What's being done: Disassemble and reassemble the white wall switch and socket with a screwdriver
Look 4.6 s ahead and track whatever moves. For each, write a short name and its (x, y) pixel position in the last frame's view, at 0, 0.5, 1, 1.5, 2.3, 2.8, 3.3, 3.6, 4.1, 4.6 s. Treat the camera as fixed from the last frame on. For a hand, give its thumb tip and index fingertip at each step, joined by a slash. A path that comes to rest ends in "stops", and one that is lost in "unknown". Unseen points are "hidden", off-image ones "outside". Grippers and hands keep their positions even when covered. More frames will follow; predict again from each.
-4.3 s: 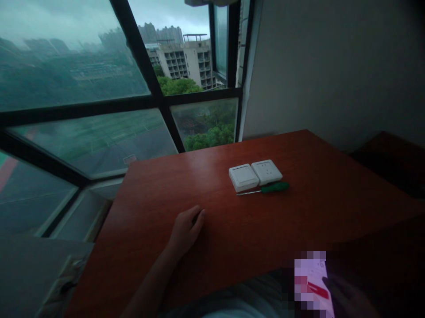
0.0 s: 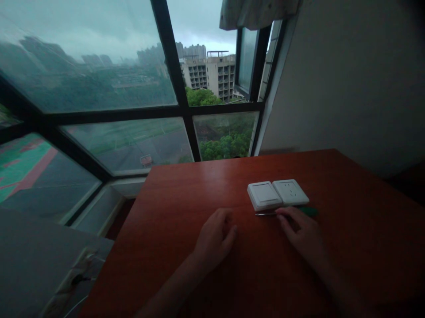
green-handled screwdriver: (291, 212) (286, 215) (257, 221) (252, 226) (276, 264) (271, 264) (264, 266) (263, 268) (266, 263) (277, 259)
wall switch body: (264, 197) (264, 197) (229, 208) (224, 212) (224, 217) (225, 217) (224, 216) (224, 216) (234, 226) (232, 228)
white wall socket: (290, 193) (284, 193) (251, 198) (245, 200) stops
white square switch frame: (264, 194) (263, 195) (229, 205) (224, 209) (223, 214) (224, 214) (223, 213) (223, 213) (231, 220) (185, 201)
white switch rocker: (269, 193) (268, 194) (233, 204) (228, 207) (228, 213) (229, 214) (228, 212) (228, 211) (237, 224) (237, 224)
white switch rocker: (260, 195) (259, 196) (224, 206) (219, 210) (219, 216) (220, 217) (220, 216) (219, 216) (228, 226) (226, 226)
left hand: (233, 227)/(234, 216) (262, 212)/(257, 187) (227, 223)/(223, 196) (225, 226)/(218, 196) (225, 231)/(222, 202) (227, 231)/(223, 203) (226, 229)/(221, 200) (225, 228)/(221, 200) (234, 237)/(230, 205) (192, 208)/(185, 190)
right hand: (282, 217)/(276, 213) (287, 212)/(285, 196) (259, 219)/(255, 201) (259, 227)/(254, 202) (287, 277)/(278, 262) (279, 282)/(271, 262) (271, 280)/(265, 264) (272, 271)/(262, 276) (273, 278)/(266, 261) (285, 271)/(278, 258)

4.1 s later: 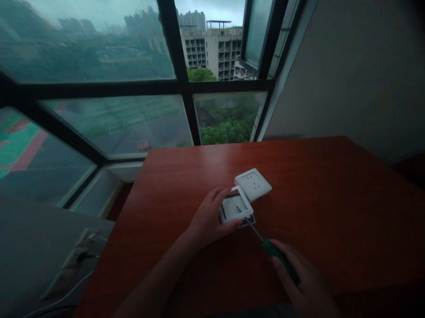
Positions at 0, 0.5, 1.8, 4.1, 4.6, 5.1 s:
green-handled screwdriver: (268, 246) (278, 242) (279, 237) (276, 206) (280, 218) (273, 203)
wall switch body: (236, 211) (234, 213) (234, 213) (230, 216) stops
white square switch frame: (235, 205) (186, 186) (200, 192) stops
white switch rocker: (240, 208) (239, 208) (239, 208) (234, 214) stops
white switch rocker: (230, 211) (228, 211) (228, 211) (224, 217) stops
left hand: (237, 221)/(233, 190) (193, 193)/(185, 175) (206, 199)/(208, 185) (234, 229)/(237, 201) stops
right hand: (275, 259)/(267, 244) (286, 252)/(278, 240) (286, 248)/(278, 235) (282, 209)/(289, 220) (283, 220)/(282, 230) (279, 205)/(285, 214)

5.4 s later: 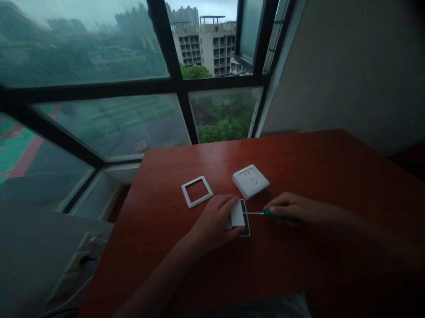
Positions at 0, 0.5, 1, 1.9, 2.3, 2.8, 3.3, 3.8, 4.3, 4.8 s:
green-handled screwdriver: (268, 213) (287, 218) (285, 226) (269, 206) (274, 213) (284, 222) (283, 226) (290, 222) (287, 201) (278, 200)
white switch rocker: (237, 214) (203, 187) (195, 191) stops
white switch rocker: (226, 221) (227, 218) (227, 218) (228, 219) (229, 218) (194, 188) (195, 189) (201, 184) stops
left hand: (240, 230)/(242, 200) (208, 195)/(202, 179) (201, 194)/(197, 180) (229, 235)/(234, 202) (232, 236)/(234, 205) (201, 190)/(191, 182) (202, 191)/(184, 193) (225, 229)/(222, 196) (236, 236)/(228, 198) (237, 237)/(230, 198)
right hand: (269, 210)/(278, 225) (293, 221)/(283, 218) (292, 233)/(279, 223) (274, 205)/(268, 209) (279, 212)/(271, 213) (291, 221)/(281, 219) (291, 225)/(280, 223) (310, 233)/(294, 217) (301, 193)/(299, 184) (287, 191)/(287, 186)

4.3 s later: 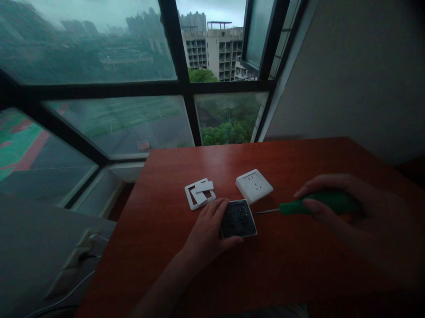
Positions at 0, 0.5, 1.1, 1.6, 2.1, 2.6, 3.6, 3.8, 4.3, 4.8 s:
green-handled screwdriver: (292, 208) (283, 206) (273, 203) (266, 197) (261, 200) (265, 197) (259, 203) (259, 204) (257, 199) (259, 199)
right hand: (307, 201)/(305, 191) (292, 197)/(292, 193) (267, 191)/(292, 196) (267, 184)/(271, 174) (265, 199)/(253, 175) (264, 184)/(279, 178) (270, 206)/(248, 191) (268, 210)/(261, 195) (254, 188)/(268, 189) (265, 195)/(255, 184)

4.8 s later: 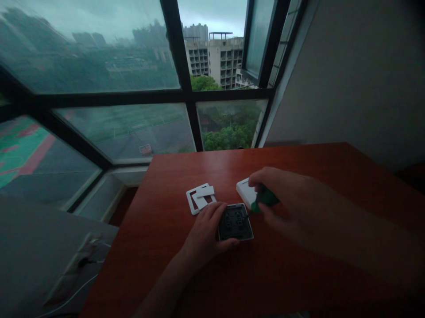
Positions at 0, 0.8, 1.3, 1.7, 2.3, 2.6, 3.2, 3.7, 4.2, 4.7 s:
green-handled screwdriver: (258, 204) (259, 206) (261, 205) (260, 205) (259, 202) (261, 203) (259, 204) (283, 203) (289, 210) (286, 212)
left hand: (233, 243)/(228, 205) (233, 242)/(229, 205) (233, 242)/(229, 205) (234, 242)/(228, 206) (233, 241)/(228, 206) (233, 242)/(228, 206) (232, 241)/(228, 205) (231, 235)/(229, 205) (243, 218)/(242, 221) (241, 215)/(240, 216)
right hand: (264, 200)/(254, 189) (264, 198)/(260, 194) (269, 201)/(257, 192) (267, 203)/(255, 195) (267, 202)/(250, 183) (269, 202)/(250, 186) (262, 198)/(253, 188) (296, 202)/(285, 190) (305, 207)/(296, 198) (301, 210)/(292, 202)

